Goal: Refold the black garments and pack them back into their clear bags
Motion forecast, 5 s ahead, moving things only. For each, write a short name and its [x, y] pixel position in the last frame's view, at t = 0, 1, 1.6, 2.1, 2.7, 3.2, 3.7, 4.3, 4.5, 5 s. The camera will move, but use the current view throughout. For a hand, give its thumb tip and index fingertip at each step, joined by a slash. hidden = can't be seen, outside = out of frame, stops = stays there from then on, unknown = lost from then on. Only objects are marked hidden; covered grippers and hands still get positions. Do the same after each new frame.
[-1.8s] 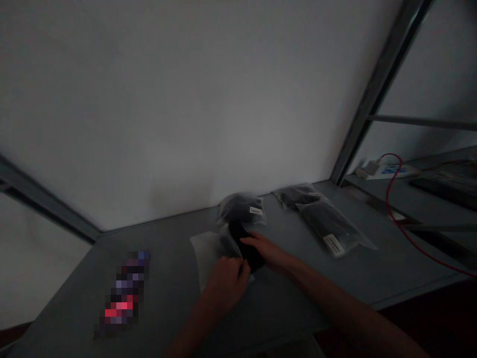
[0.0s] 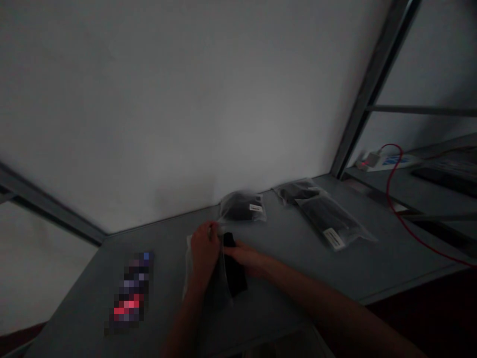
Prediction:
clear plastic bag with label: [212, 279] [204, 256] [206, 260] [212, 281] [206, 264] [209, 259] [228, 248] [226, 243] [206, 244] [191, 236]
black garment: [227, 268] [213, 257] [216, 262] [220, 275] [216, 262] [217, 257] [229, 250] [226, 245] [206, 245] [193, 237]
left hand: [216, 225]/[218, 228] [213, 286]/[220, 286] [208, 249]/[206, 246] [225, 230]/[224, 238] [222, 218]/[225, 220] [220, 237]/[218, 228] [225, 237]/[222, 235] [222, 233]/[218, 229] [203, 234]/[199, 232] [183, 228]/[170, 225]
right hand: [217, 247]/[216, 249] [213, 242]/[209, 247] [214, 241]/[209, 247] [215, 253]/[213, 257] [222, 239]/[213, 242] [221, 236]/[216, 240] [237, 222]/[234, 233] [232, 227]/[234, 231] [225, 240]/[225, 242] [235, 235]/[234, 236]

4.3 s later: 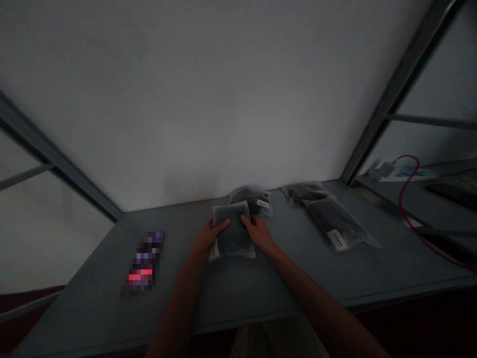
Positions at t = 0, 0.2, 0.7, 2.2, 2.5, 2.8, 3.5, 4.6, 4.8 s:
clear plastic bag with label: [233, 231] [214, 230] [201, 221] [189, 220] stops
black garment: [234, 232] [215, 230] [204, 221] [192, 218] stops
clear plastic bag with label: [251, 199] [251, 199] [251, 199] [251, 199] [248, 200] [248, 203] [249, 220] [246, 221] [245, 224]
black garment: [249, 199] [249, 199] [249, 199] [249, 199] [246, 201] [246, 204] [250, 221] stops
left hand: [230, 221]/[226, 218] [211, 221]/[208, 219] [194, 213]/[181, 209] [205, 227]/[203, 212] [207, 225]/[202, 212] [202, 226]/[201, 212] [239, 211]/[241, 204] unknown
right hand: [240, 217]/[240, 222] [231, 229]/[232, 231] [241, 225]/[240, 226] [270, 204]/[280, 203] [263, 203]/[268, 206] [261, 208]/[264, 212] [264, 218]/[263, 218] [244, 215]/[248, 205] [243, 218]/[243, 213]

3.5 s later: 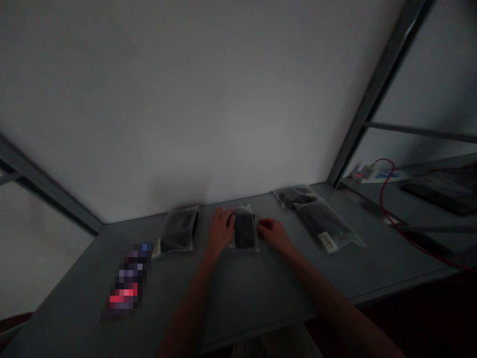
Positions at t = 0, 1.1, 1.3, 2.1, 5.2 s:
clear plastic bag with label: [242, 228] [239, 228] [238, 231] [224, 229] [224, 222]
black garment: [244, 229] [241, 228] [240, 229] [261, 220] [252, 271]
right hand: [257, 225]/[256, 224] [237, 223]/[241, 212] [236, 226]/[236, 220] [258, 216]/[257, 212] [298, 245]/[298, 223]

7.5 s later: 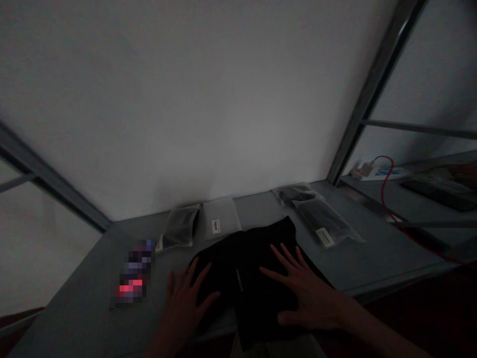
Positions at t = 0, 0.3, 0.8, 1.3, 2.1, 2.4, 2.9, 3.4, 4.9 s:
black garment: [257, 276] [257, 276] [256, 263] [256, 260] [257, 278] [255, 261] [254, 258] [254, 257] [249, 259]
left hand: [213, 291]/[210, 265] [216, 284]/[214, 259] [242, 261]/[242, 241] [241, 275]/[251, 261] [249, 328]/[254, 298] [240, 280]/[240, 275] [230, 264]/[229, 254] [230, 260]/[228, 252] [204, 326]/[215, 308]
right hand: [282, 325]/[264, 268] [261, 258]/[264, 236] [248, 255]/[251, 225] [276, 272]/[263, 250] [344, 300]/[320, 282] [310, 249]/[308, 247] [302, 242]/[306, 241] [301, 243]/[309, 245] [256, 324]/[237, 280]

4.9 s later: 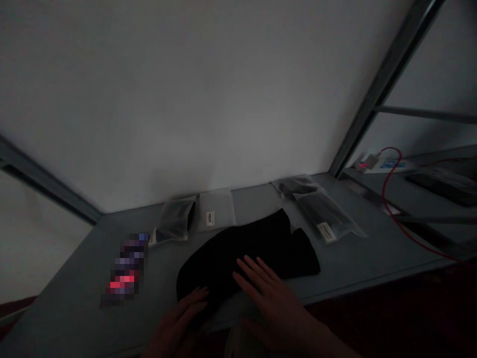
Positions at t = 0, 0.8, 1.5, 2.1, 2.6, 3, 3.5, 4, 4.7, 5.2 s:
black garment: [247, 255] [248, 261] [250, 267] [250, 265] [250, 267] [247, 266] [250, 264] [253, 269] [250, 266] [249, 266]
left hand: [199, 322]/[210, 304] [206, 276]/[207, 265] [221, 259]/[231, 259] [222, 260]/[228, 264] [212, 261]/[225, 258] [228, 278]/[230, 276] [235, 266]/[223, 260] [231, 311]/[234, 304] [233, 273]/[234, 270] [232, 277]/[234, 260]
right hand: [253, 320]/[234, 276] [278, 242]/[264, 225] [284, 235]/[274, 234] [284, 232]/[273, 232] [295, 241]/[279, 238] [277, 267]/[276, 270] [271, 275]/[270, 248] [301, 275]/[284, 269] [283, 259]/[285, 254] [291, 262]/[284, 249]

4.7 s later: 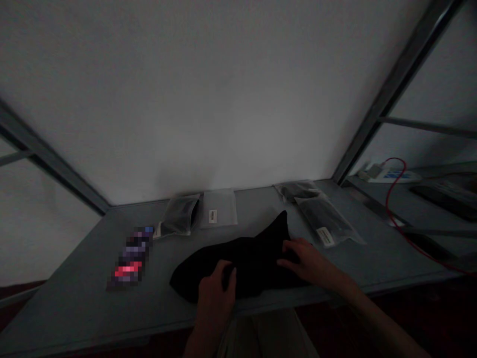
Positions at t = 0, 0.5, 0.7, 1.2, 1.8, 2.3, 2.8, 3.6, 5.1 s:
left hand: [232, 269]/[233, 267] [231, 272]/[233, 256] [252, 281]/[260, 262] [250, 276]/[248, 254] [241, 262]/[240, 243] [239, 261]/[251, 253] [237, 264]/[247, 257] [238, 261]/[243, 256] [223, 288]/[231, 288]
right hand: [280, 259]/[282, 254] [288, 262]/[282, 249] [267, 298]/[260, 267] [295, 263]/[288, 240] [281, 238]/[271, 236] [295, 238]/[286, 243] [304, 255]/[292, 252] [289, 243]/[282, 239] [292, 264]/[292, 266]

